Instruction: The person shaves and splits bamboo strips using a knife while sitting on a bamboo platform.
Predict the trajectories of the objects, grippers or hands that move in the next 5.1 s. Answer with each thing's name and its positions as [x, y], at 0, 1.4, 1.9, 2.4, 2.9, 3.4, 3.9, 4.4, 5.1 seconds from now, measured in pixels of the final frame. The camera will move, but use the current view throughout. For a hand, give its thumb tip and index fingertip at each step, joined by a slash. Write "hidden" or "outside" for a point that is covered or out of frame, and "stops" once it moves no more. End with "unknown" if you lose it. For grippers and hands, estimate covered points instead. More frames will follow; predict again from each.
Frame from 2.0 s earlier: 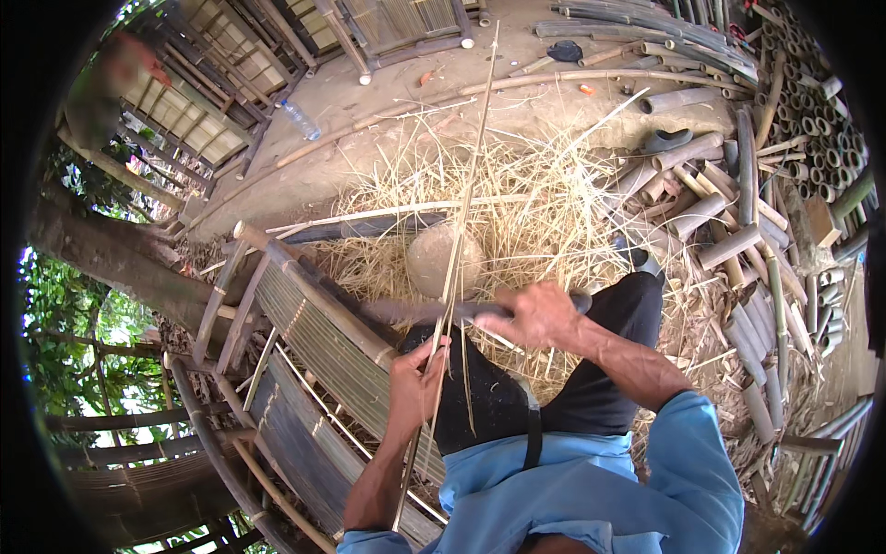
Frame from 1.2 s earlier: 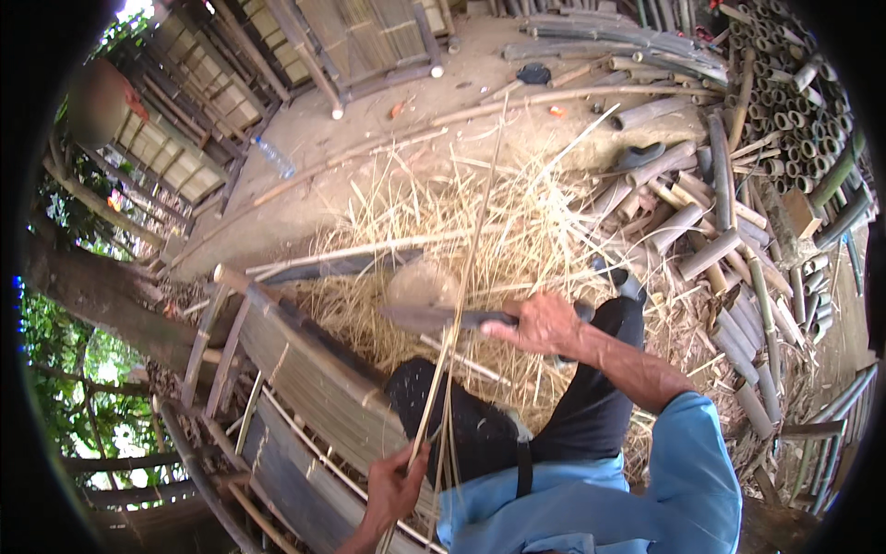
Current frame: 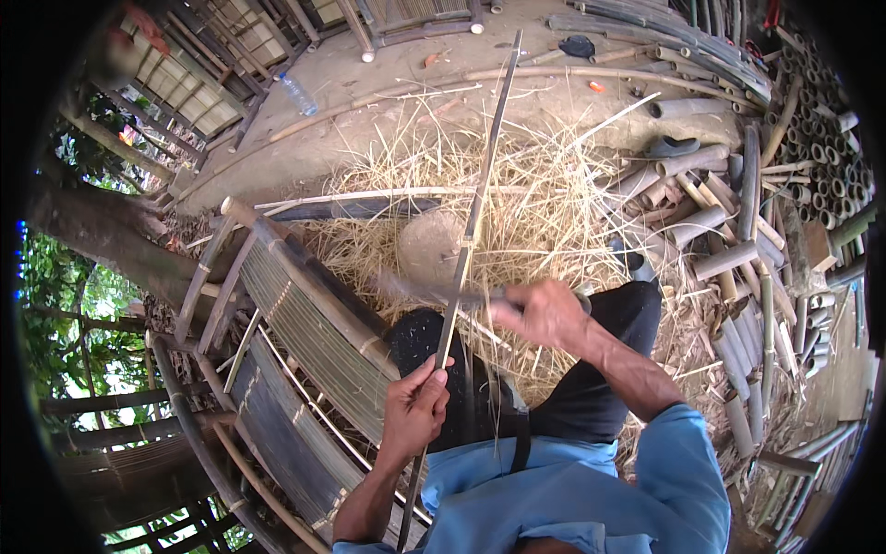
long knife with a black handle: [468, 296] [540, 166] [475, 292] [509, 269] [572, 158] [510, 224] [468, 324] [495, 289] [582, 129]
long thin bamboo strip: [454, 298] [449, 326] [451, 305] [462, 314] [472, 352] [457, 300] [455, 306] [449, 335] [460, 382]
left hand: [442, 371]/[452, 361] [419, 430]/[428, 415] [446, 378]/[449, 352] [449, 397]/[457, 374] [423, 481]/[432, 465] [434, 383]/[444, 370] [439, 376]/[453, 369] [423, 432]/[436, 428] [407, 495]/[414, 491]
right hand: [494, 298]/[515, 291] [559, 186]/[571, 208] [485, 322]/[515, 309] [499, 293]/[524, 290] [603, 178]/[591, 169] [527, 245]/[543, 256] [495, 317]/[520, 301] [515, 301]/[535, 286] [591, 166]/[598, 151]

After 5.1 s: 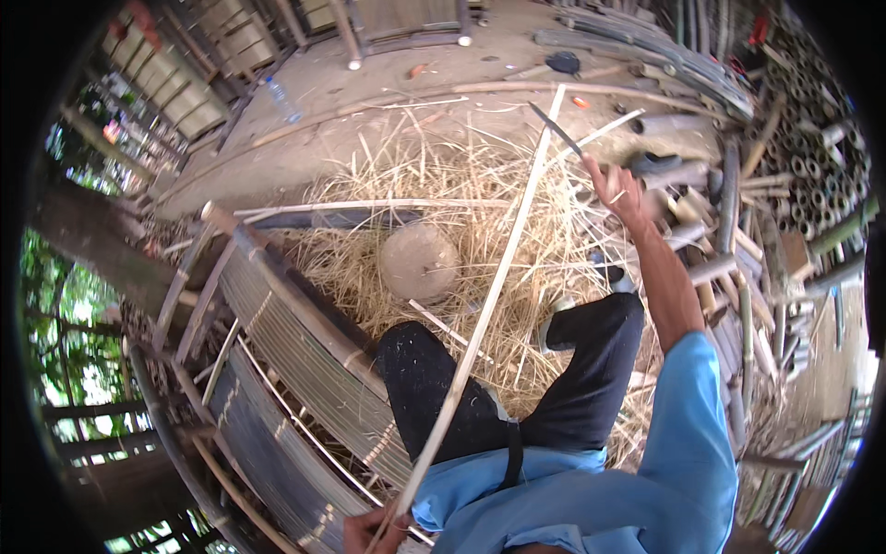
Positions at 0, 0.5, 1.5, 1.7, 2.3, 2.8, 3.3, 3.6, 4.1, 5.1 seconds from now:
long knife with a black handle: [573, 145] [464, 292] [480, 243] [524, 224] [441, 295] [422, 337] [460, 291] [434, 297] [419, 296] [385, 307]
long thin bamboo strip: [454, 395] [434, 311] [412, 334] [348, 373] [338, 353] [238, 376] [284, 342] [299, 360] [307, 364] hidden
left hand: [405, 509]/[410, 505] [424, 372]/[429, 366] [381, 396]/[381, 387] [343, 387]/[342, 367] [253, 381]/[282, 354] [143, 434]/[183, 400] [163, 395]/[213, 368] [145, 435]/[188, 406] [136, 420]/[191, 381] unknown
right hand: [581, 182]/[587, 168] [477, 302]/[501, 295] [493, 265]/[506, 261] [506, 228]/[493, 246] [408, 321]/[405, 338] [463, 367]/[458, 357] [488, 337]/[484, 305] [460, 320]/[451, 294] [442, 318]/[451, 307] [428, 322]/[433, 310]

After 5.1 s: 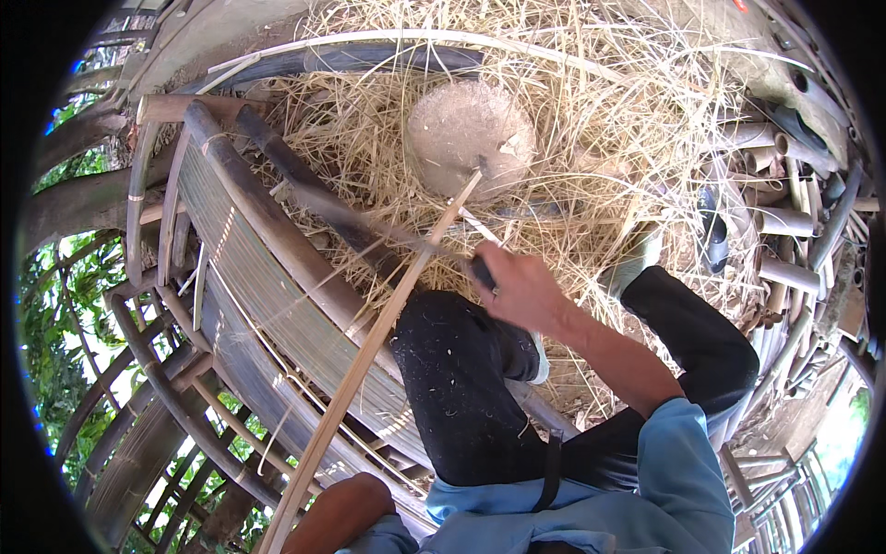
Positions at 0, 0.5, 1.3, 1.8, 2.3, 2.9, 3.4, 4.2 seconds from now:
long knife with a black handle: [408, 238] [465, 213] [481, 209] [410, 243] [498, 187] [396, 226] [457, 186] [387, 244]
right hand: [477, 273]/[488, 255] [488, 264]/[494, 249] [500, 236]/[515, 227] [481, 267]/[489, 251] [526, 230]/[539, 219] [460, 278]/[472, 265] [491, 230]/[503, 219] [461, 269]/[475, 255]

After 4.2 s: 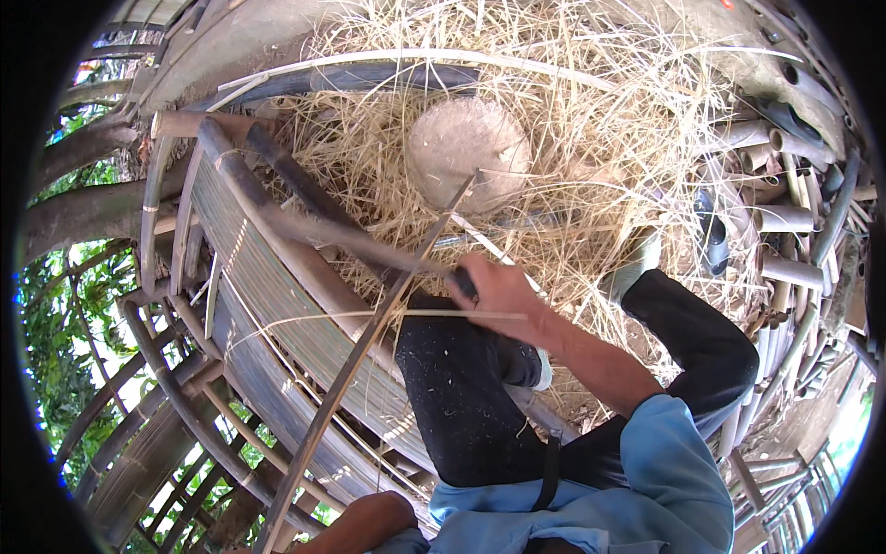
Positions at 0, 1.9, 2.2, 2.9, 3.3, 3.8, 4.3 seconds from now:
long knife with a black handle: [388, 255] [407, 259] [394, 262] [718, 6] [566, 203] [325, 359] [308, 392]
long thin bamboo strip: [318, 427] outside [200, 547] [335, 414] [341, 394] [376, 404] [359, 421]
right hand: [458, 277]/[471, 263] [419, 289]/[398, 246] [414, 281]/[385, 251] [674, 88]/[704, 90] [577, 281]/[598, 270] [391, 396]/[391, 374] [336, 430]/[352, 404]

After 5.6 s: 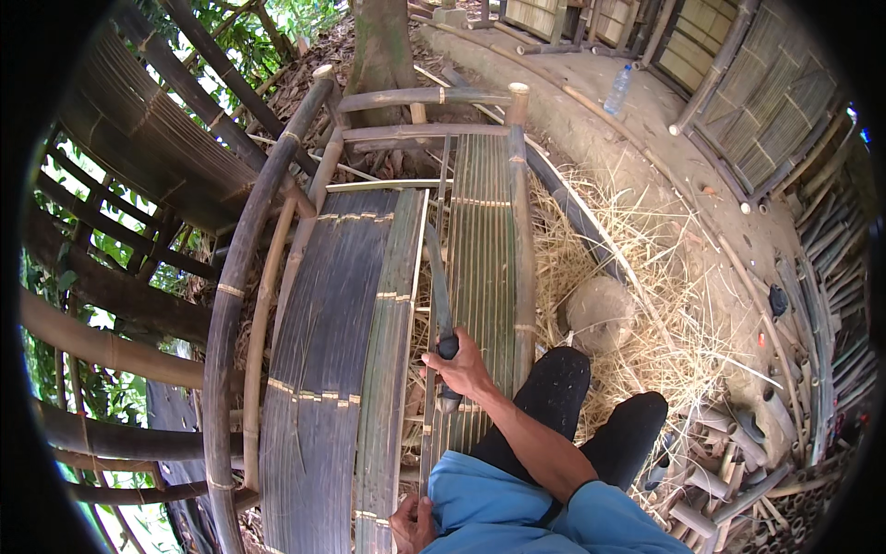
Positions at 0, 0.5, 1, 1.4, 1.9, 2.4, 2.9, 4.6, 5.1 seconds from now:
long knife with a black handle: [442, 305] [455, 306] [443, 290] [475, 308] [528, 315] [557, 321] [531, 357] [629, 351] [603, 360]
long thin bamboo strip: [429, 385] [437, 388] [432, 385] [415, 371] stops
long thin bamboo strip: [406, 374] [406, 374] [406, 374] [406, 374] [406, 374] [407, 399] [388, 420] hidden [530, 388]
left hand: [425, 498]/[429, 512] [423, 495]/[429, 516] [422, 491]/[430, 503] [423, 457]/[417, 456] [403, 449]/[397, 439] [407, 429]/[394, 413] [381, 449]/[381, 446] unknown
right hand: [425, 356]/[439, 341] [434, 351]/[446, 338] [430, 346]/[444, 332] [465, 355]/[475, 345] [508, 359]/[519, 351] [533, 367]/[542, 359] [530, 389]/[542, 363] [616, 406]/[635, 383] [594, 412]/[605, 398]

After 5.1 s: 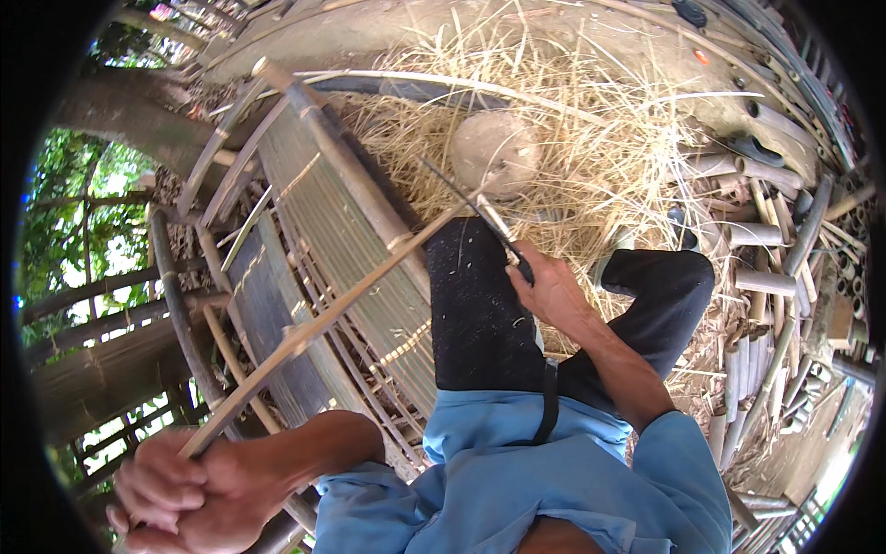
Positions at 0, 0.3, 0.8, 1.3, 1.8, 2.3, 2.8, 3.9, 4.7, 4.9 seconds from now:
long knife with a black handle: [480, 212] [441, 230] [393, 237] [403, 256] [358, 281] [433, 227] [475, 193] [510, 172] [442, 222] [386, 280]
long thin bamboo strip: [263, 371] [297, 394] [289, 389] [263, 377] [245, 368] [228, 355] [227, 351] [225, 334] [284, 373] [283, 383]
left hand: [131, 532]/[142, 521] [211, 528]/[235, 472] [197, 518]/[234, 476] [169, 474]/[207, 450] [141, 434]/[182, 439] [120, 409]/[154, 410] [112, 395]/[131, 380] [130, 408]/[153, 395] [208, 461]/[230, 472] [183, 501]/[217, 475]
right hand: [515, 271]/[518, 247] [491, 298]/[502, 280] [467, 301]/[483, 290] [457, 294]/[467, 289] [451, 284]/[449, 275] [489, 236]/[489, 223] [501, 221]/[499, 211] [533, 214]/[540, 201] [478, 262]/[486, 257] [473, 279]/[478, 273]

